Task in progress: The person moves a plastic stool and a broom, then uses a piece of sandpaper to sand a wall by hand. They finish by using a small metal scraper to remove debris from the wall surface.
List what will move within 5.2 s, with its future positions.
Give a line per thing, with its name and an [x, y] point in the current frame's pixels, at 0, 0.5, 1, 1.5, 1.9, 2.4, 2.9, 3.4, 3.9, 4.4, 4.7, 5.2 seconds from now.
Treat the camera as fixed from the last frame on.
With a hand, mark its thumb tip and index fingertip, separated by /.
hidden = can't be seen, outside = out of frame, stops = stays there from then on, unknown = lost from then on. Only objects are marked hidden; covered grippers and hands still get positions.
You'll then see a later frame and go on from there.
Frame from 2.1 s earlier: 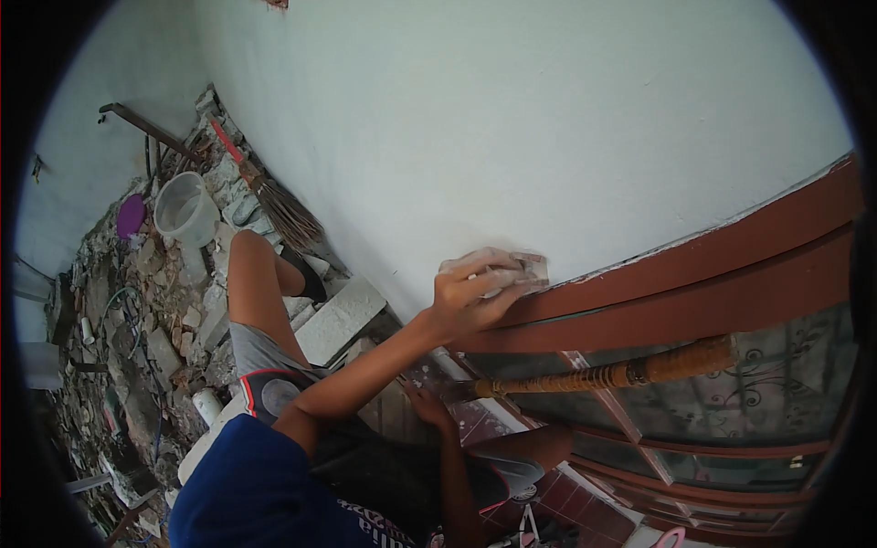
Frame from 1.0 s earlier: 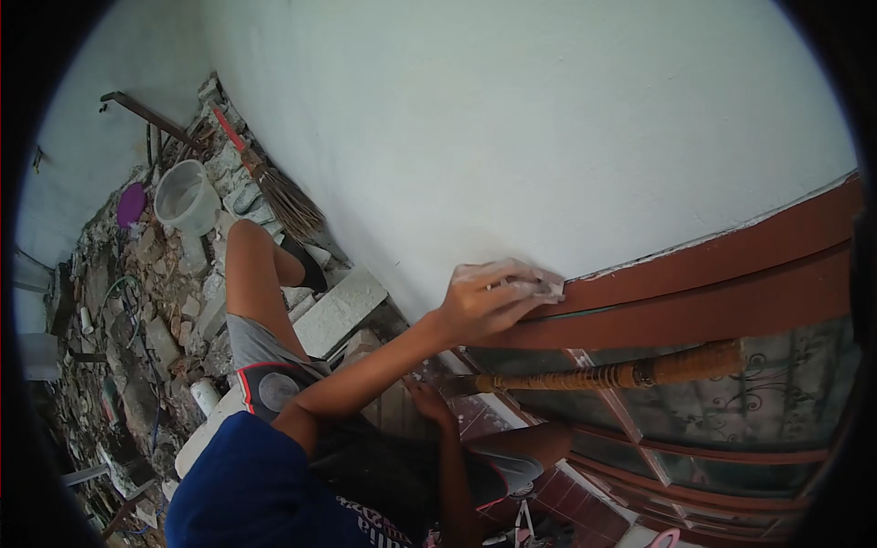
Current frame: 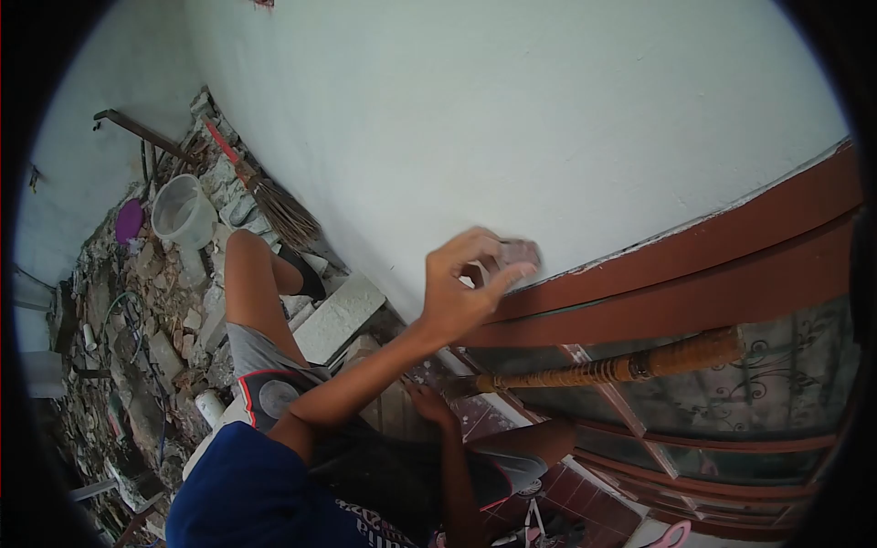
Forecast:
small folded piece of sandpaper: [519, 255] [527, 265] [514, 254] [498, 262] [501, 286] [483, 265] [459, 246] [442, 237] [350, 213] [370, 229] [346, 186] [389, 193]
left hand: [525, 271]/[515, 266] [527, 275]/[513, 270] [516, 262]/[501, 267] [501, 272]/[488, 280] [504, 294]/[493, 296] [487, 270]/[478, 274] [459, 252]/[452, 253] [447, 245]/[444, 251] [347, 214]/[352, 224] [357, 225]/[364, 226] [344, 192]/[349, 192] [387, 196]/[388, 201]

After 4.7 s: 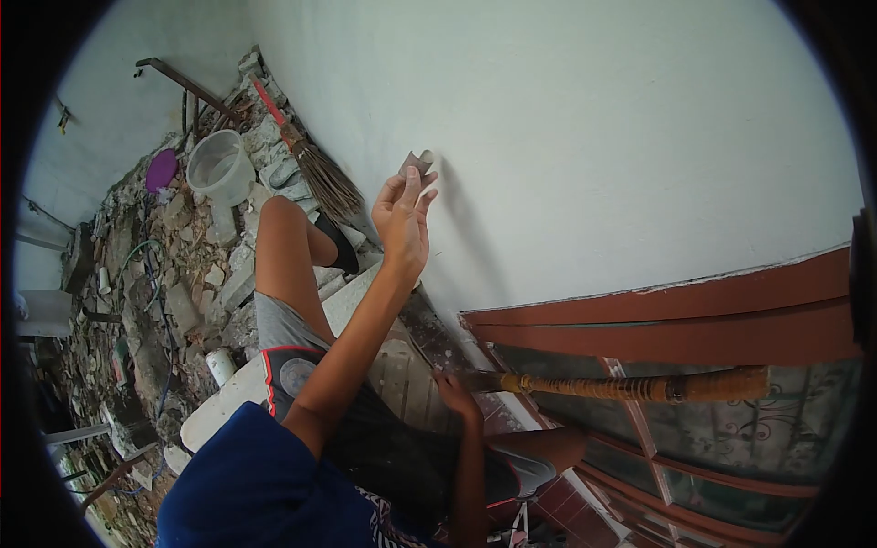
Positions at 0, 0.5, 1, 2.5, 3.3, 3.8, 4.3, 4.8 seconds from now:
small folded piece of sandpaper: [417, 164] [463, 179] [458, 164] [460, 152] [450, 144] [475, 180] [490, 213] [432, 236]
left hand: [414, 170]/[418, 171] [461, 182]/[461, 187] [458, 169]/[459, 172] [464, 145]/[467, 156] [456, 143]/[457, 150] [477, 175]/[480, 182] [492, 214]/[494, 222] [432, 235]/[436, 239]

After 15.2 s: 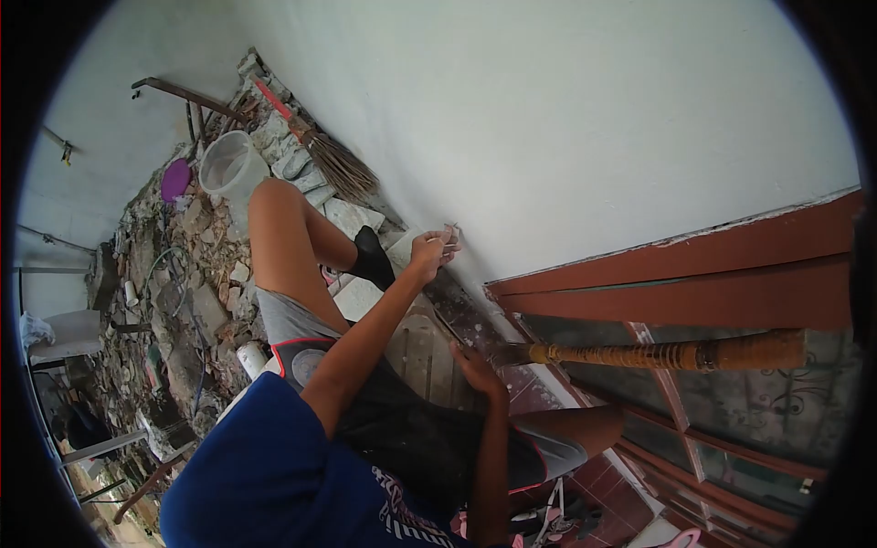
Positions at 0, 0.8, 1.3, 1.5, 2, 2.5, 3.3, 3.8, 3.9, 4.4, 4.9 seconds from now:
right hand: [454, 345]/[455, 343] [453, 343]/[456, 352] [454, 343]/[456, 347] [454, 343]/[456, 347] [455, 341]/[457, 348] [457, 341]/[456, 357] [457, 343]/[457, 348] [456, 344]/[457, 346] [456, 343]/[456, 346] [457, 342]/[458, 348] [459, 341]/[462, 361]

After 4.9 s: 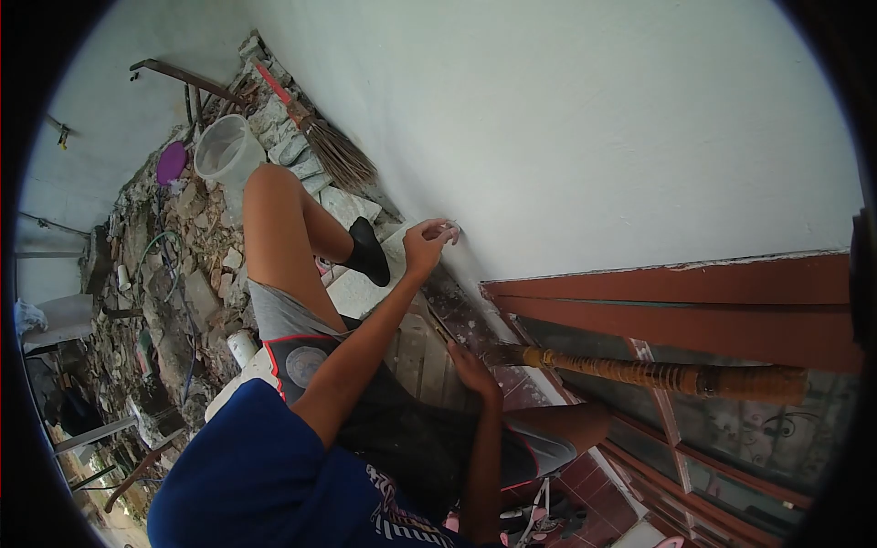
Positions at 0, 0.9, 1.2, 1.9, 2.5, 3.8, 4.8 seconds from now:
small folded piece of sandpaper: [451, 230] [447, 227] [449, 225] [439, 220] [431, 212] [447, 220] [449, 233]
left hand: [453, 230]/[448, 226] [448, 221]/[445, 218] [453, 221]/[448, 216] [440, 219]/[437, 216] [435, 217]/[434, 213] [454, 219]/[451, 229] [449, 232]/[449, 231]

